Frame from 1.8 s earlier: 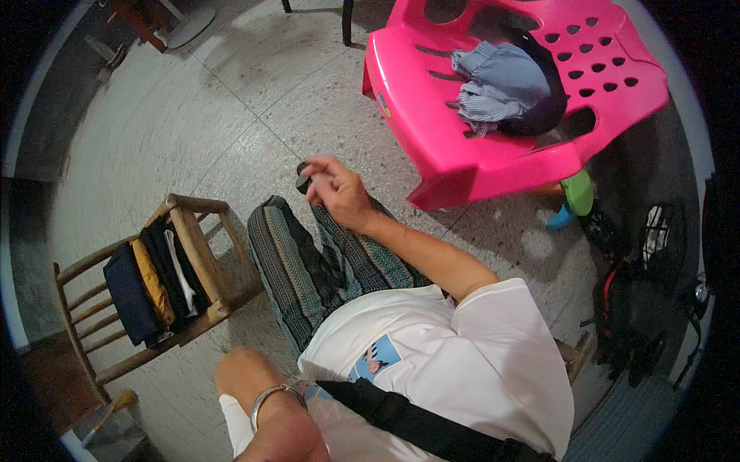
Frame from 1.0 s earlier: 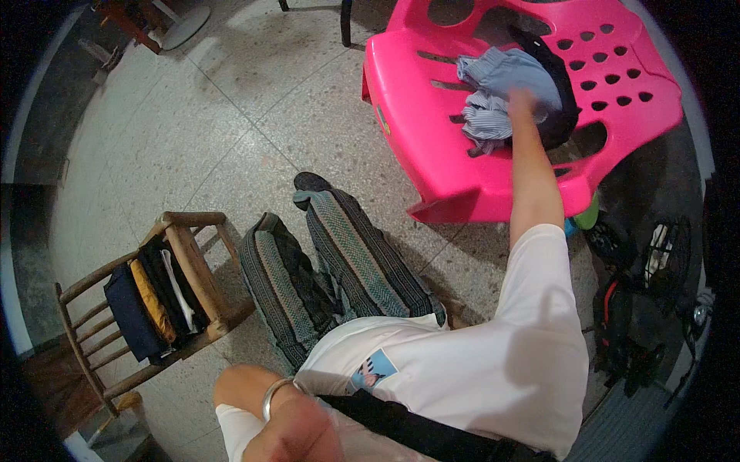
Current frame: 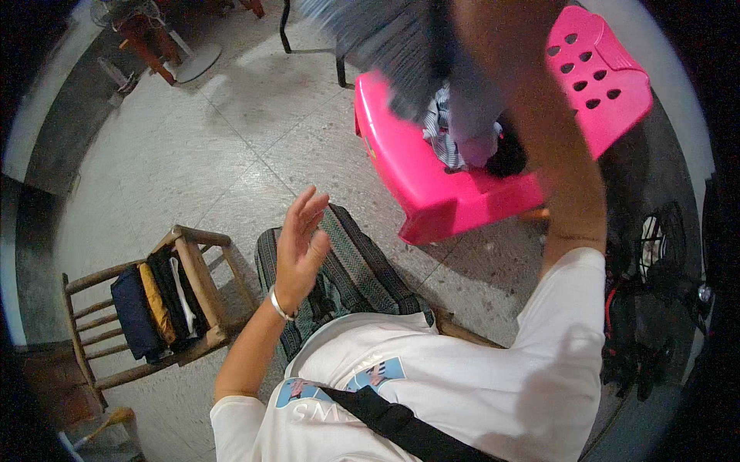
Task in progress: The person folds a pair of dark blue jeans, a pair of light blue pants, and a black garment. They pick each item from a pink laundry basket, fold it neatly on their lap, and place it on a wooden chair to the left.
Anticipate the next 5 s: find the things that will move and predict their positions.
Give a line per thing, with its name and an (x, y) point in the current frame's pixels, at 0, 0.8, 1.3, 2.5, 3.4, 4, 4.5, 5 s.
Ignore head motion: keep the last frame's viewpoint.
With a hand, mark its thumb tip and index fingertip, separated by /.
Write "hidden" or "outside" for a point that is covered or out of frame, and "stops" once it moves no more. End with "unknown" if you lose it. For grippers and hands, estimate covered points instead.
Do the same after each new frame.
light blue pants: (422, 58) (186, 362) (226, 341) (229, 333) (219, 331) (215, 332) (284, 278) (280, 300)
left hand: (302, 233)/(293, 205) (195, 302)/(197, 277) (211, 310)/(210, 298) (197, 325)/(185, 311) (168, 333)/(147, 319) (169, 337)/(150, 324) (299, 338)/(274, 306) (225, 365)/(216, 355)

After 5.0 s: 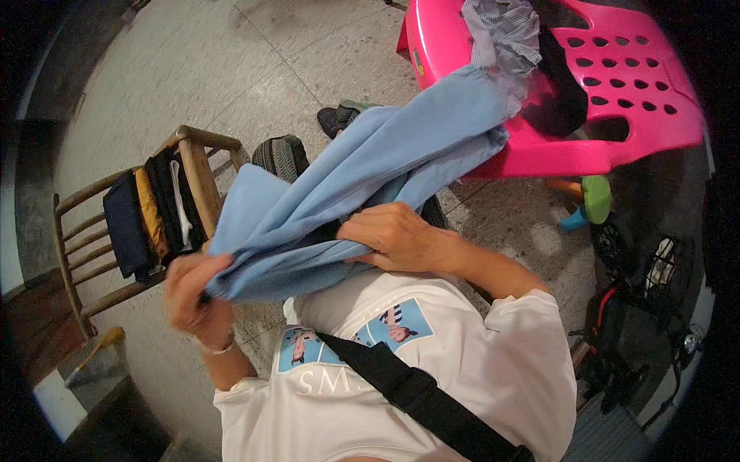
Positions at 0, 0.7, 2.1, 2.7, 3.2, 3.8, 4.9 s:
light blue pants: (347, 191) (304, 232) (281, 219) (294, 232) (298, 222) (294, 223) (280, 223)
left hand: (228, 271)/(219, 255) (141, 351)/(136, 349) (129, 344)/(126, 335) (132, 334)/(127, 327) (125, 328)/(123, 320) (125, 323)/(121, 315) (122, 325)/(117, 315)
right hand: (357, 256)/(347, 238) (445, 152)/(449, 150) (456, 27)/(449, 8) (448, 185)/(451, 172) (475, 172)/(470, 158) (491, 182)/(483, 169) (451, 141)/(442, 131)

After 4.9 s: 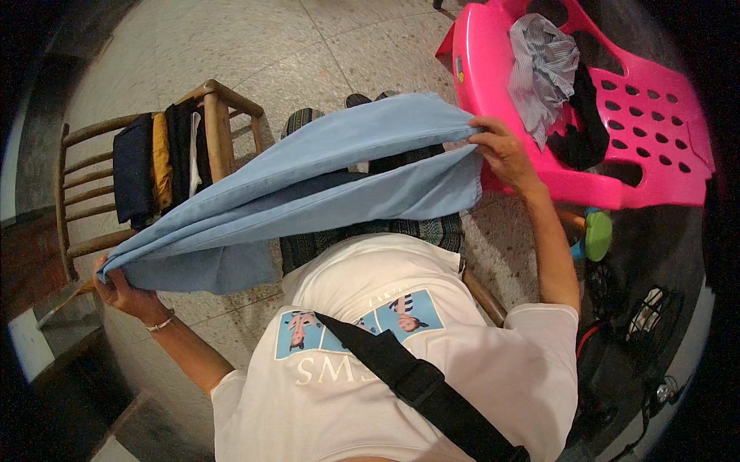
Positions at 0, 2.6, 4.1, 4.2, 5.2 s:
light blue pants: (301, 191) (362, 125) (141, 160) (141, 160) (142, 97)
left hand: (108, 269)/(105, 257) (289, 246)/(309, 217) (117, 172)/(143, 147) (117, 171)/(143, 146) (46, 139)/(62, 119)

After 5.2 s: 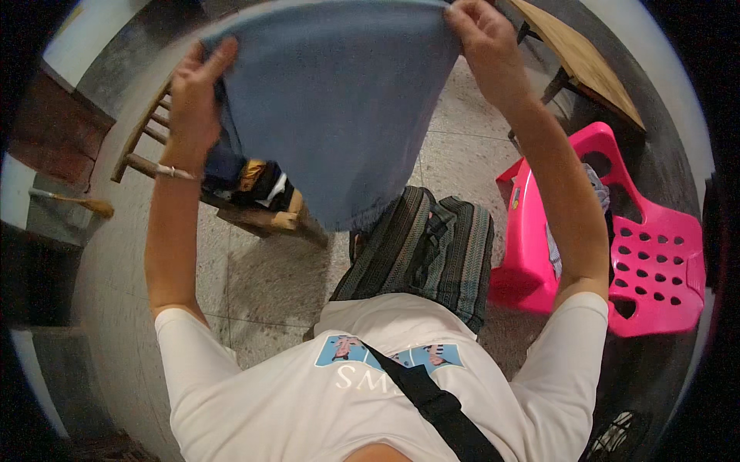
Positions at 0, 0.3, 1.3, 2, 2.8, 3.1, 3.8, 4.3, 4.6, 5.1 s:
light blue pants: (335, 98) (379, 74) (494, 105) (414, 237) (422, 244) (424, 244) (420, 246) (437, 243) (440, 222) (397, 238)
left hand: (243, 49)/(246, 48) outside outside (332, 154)/(337, 152) (344, 274)/(346, 245) (349, 282)/(353, 259) (340, 291)/(346, 275) (411, 320)/(433, 303) (425, 244)/(426, 209) (342, 249)/(335, 232)
right hand: (442, 27)/(438, 31) outside (605, 77)/(606, 70) (316, 307)/(314, 270) (491, 253)/(495, 254) (488, 251)/(487, 252) (482, 284)/(482, 281) (503, 233)/(498, 225) (509, 156)/(501, 154) (477, 247)/(476, 239)

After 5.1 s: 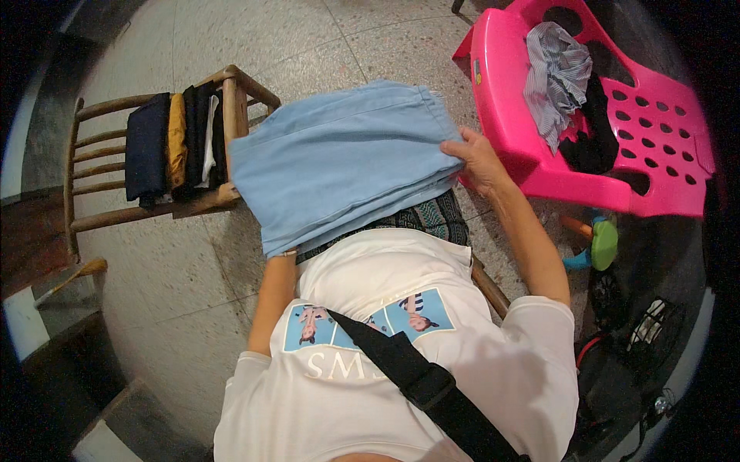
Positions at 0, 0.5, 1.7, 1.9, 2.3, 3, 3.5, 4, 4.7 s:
light blue pants: (347, 162) (361, 159) (361, 155) (354, 158) (378, 156) (384, 141) (385, 143) (342, 148) (380, 143)
left hand: (298, 195)/(285, 180) (311, 226)/(306, 207) (275, 198)/(278, 187) (282, 215)/(276, 192) (301, 169)/(289, 142) (456, 134)/(444, 94) (430, 94)/(443, 85) (351, 115)/(388, 99) (466, 130)/(422, 85)
right hand: (443, 143)/(440, 132) (456, 141)/(456, 127) (490, 139)/(501, 118) (437, 147)/(439, 113) (456, 195)/(453, 182) (475, 113)/(452, 102) (498, 110)/(461, 92) (390, 132)/(401, 86) unknown

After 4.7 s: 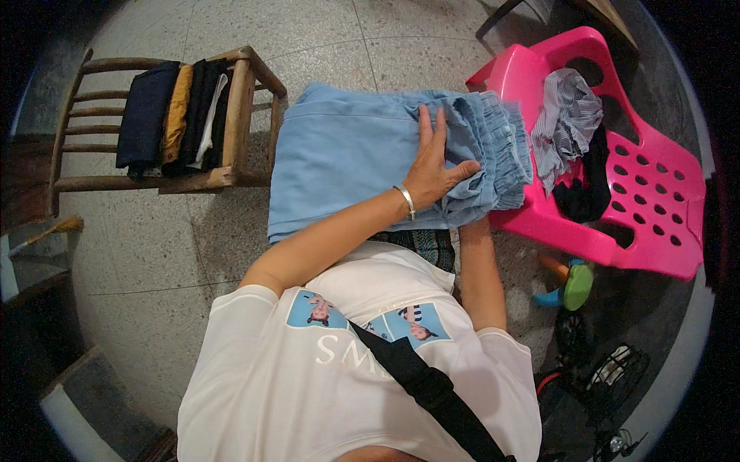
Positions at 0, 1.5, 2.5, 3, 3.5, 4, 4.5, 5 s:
light blue pants: (387, 159) (355, 162) (376, 183) (380, 180) (378, 150) stops
left hand: (474, 164)/(440, 111) (416, 219)/(451, 179) (295, 236)/(344, 224) (314, 210)/(349, 185) (310, 151)/(315, 156) (319, 189)/(312, 169) (307, 193)/(300, 160) (373, 146)/(368, 106)

